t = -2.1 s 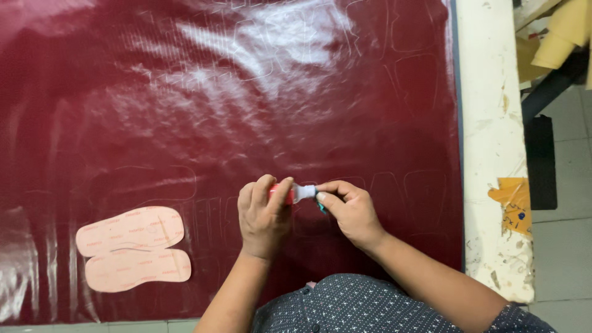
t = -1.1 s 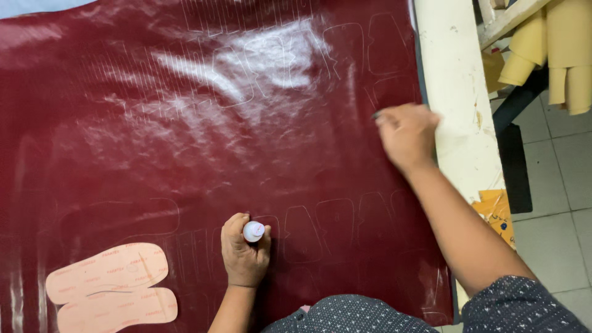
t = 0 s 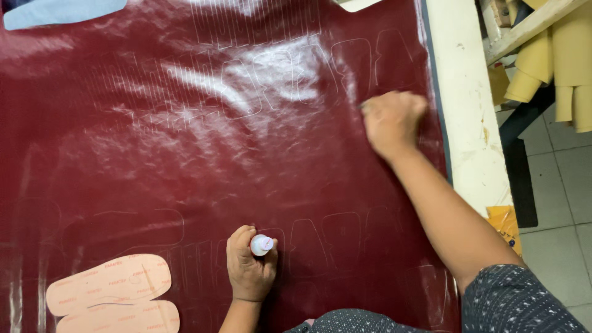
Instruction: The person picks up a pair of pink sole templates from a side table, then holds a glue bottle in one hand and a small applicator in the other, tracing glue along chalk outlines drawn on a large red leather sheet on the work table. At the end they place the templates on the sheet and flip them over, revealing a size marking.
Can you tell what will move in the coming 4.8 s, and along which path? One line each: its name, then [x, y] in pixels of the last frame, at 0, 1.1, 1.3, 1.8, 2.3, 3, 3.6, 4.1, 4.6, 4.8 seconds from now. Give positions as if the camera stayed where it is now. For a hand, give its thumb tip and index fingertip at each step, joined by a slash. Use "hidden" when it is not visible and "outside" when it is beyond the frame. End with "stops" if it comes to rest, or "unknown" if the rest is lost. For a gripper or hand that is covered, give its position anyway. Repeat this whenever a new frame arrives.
small teal applicator: [362, 106] [418, 89] [416, 94] [411, 135] [418, 101] [420, 100] [387, 154] [408, 137] [335, 171] [367, 131]
right hand: [381, 103]/[380, 120] [422, 91]/[422, 94] [422, 99]/[421, 100] [424, 134]/[426, 135] [426, 102]/[426, 103] [425, 99]/[426, 104] [402, 151]/[402, 152] [398, 148]/[397, 150] [356, 159]/[356, 163] [372, 135]/[369, 141]

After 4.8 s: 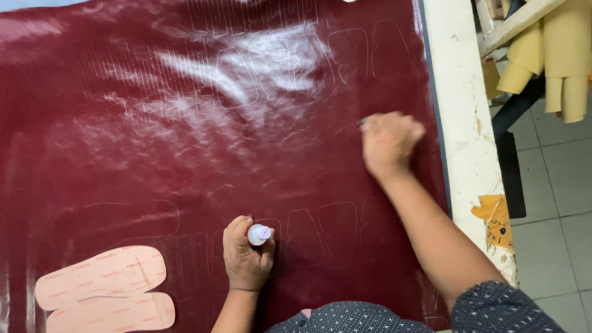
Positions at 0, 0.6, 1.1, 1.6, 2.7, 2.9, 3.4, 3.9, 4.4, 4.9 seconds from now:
small white bottle with red label: [258, 236] [263, 223] [266, 220] [249, 208] [241, 213] stops
small teal applicator: [363, 121] [322, 168] [297, 211] [304, 183] [349, 72] [363, 56] [381, 28] [387, 14] [382, 23] [415, 21]
left hand: [271, 232]/[250, 220] [273, 231]/[258, 208] [265, 225]/[265, 202] [259, 211]/[242, 194] [258, 210]/[235, 201] stops
right hand: [367, 125]/[365, 131] [334, 169]/[330, 166] [301, 210]/[293, 203] [310, 178]/[306, 174] [360, 69]/[359, 69] [373, 52]/[371, 57] [380, 30]/[380, 32] [389, 10]/[390, 13] [389, 20]/[388, 23] [422, 19]/[415, 17]

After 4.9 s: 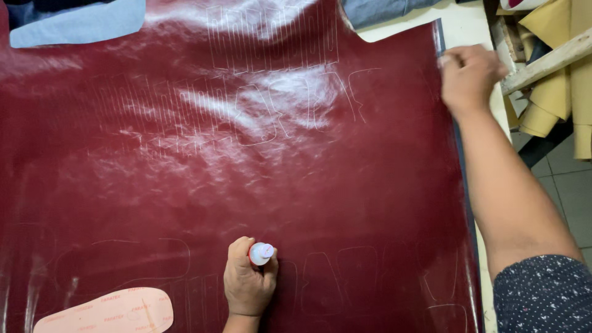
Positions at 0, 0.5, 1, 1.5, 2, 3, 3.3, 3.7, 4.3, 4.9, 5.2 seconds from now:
small white bottle with red label: [260, 254] [258, 254] [257, 254] [257, 254] [256, 254] [255, 255] [256, 255] [266, 241] [275, 235] [225, 216] [234, 215]
small teal applicator: [440, 59] [425, 61] [418, 83] [420, 96] [420, 108] [416, 107] [457, 93] [325, 198] [304, 229] [339, 117] [347, 106]
left hand: [274, 251]/[250, 239] [273, 252]/[250, 239] [272, 251]/[249, 240] [272, 250]/[249, 239] [272, 251]/[248, 239] [272, 253]/[249, 241] [271, 251]/[248, 240] [274, 250]/[258, 227] [271, 242]/[279, 218] [242, 211]/[218, 204] [249, 213]/[224, 204]
right hand: [447, 58]/[441, 55] [428, 59]/[428, 61] [426, 82]/[427, 84] [430, 96]/[431, 96] [430, 108]/[431, 111] [421, 109]/[420, 116] [452, 101]/[452, 99] [337, 203]/[330, 195] [309, 223]/[300, 220] [348, 115]/[348, 115] [363, 100]/[364, 110]

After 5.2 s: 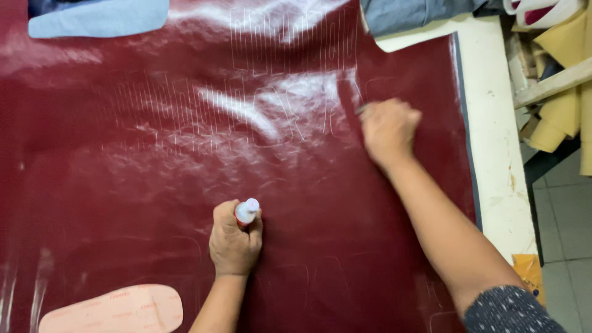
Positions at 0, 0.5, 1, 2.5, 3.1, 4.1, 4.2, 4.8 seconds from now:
small teal applicator: [360, 110] [397, 107] [359, 133] [380, 84] [322, 94] [350, 90] [313, 139] [346, 125]
right hand: [376, 105]/[376, 115] [394, 113]/[393, 115] [368, 135]/[367, 133] [396, 78]/[397, 79] [339, 84]/[338, 88] [345, 97]/[345, 100] [330, 120]/[332, 124] [348, 127]/[349, 130]

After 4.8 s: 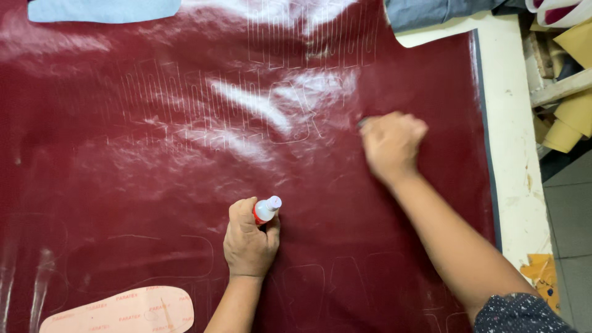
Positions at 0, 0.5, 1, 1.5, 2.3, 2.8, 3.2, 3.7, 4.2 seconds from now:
small teal applicator: [362, 123] [358, 121] [337, 103] [321, 96] [351, 63] [311, 77] [362, 65] [299, 121] [306, 125]
right hand: [364, 125]/[364, 128] [357, 129]/[356, 130] [345, 107]/[337, 113] [337, 83]/[335, 88] [344, 68]/[344, 73] [313, 80]/[313, 82] [357, 72]/[356, 75] [310, 116]/[308, 120] [316, 122]/[317, 123]

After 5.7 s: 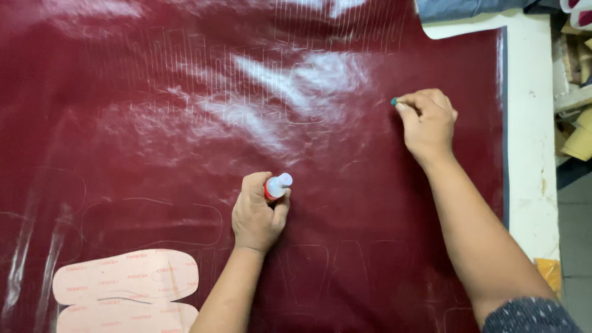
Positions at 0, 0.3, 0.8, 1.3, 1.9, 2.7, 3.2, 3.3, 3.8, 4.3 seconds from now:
small white bottle with red label: [274, 188] [284, 187] [283, 185] [250, 180] [255, 182] stops
small teal applicator: [394, 102] [325, 180] [309, 193] [299, 133] [317, 124] [314, 62] [319, 56] [317, 58] [300, 71] [283, 125]
left hand: [287, 191]/[270, 174] [285, 203]/[280, 172] [274, 191]/[285, 169] [264, 183]/[241, 171] [269, 186]/[245, 171] stops
right hand: [394, 104]/[393, 104] [332, 179]/[326, 173] [313, 187]/[305, 183] [313, 126]/[311, 126] [323, 121]/[324, 120] [313, 64]/[315, 68] [321, 60]/[319, 63] [320, 58]/[320, 59] [299, 77]/[299, 79] [296, 113]/[294, 116]

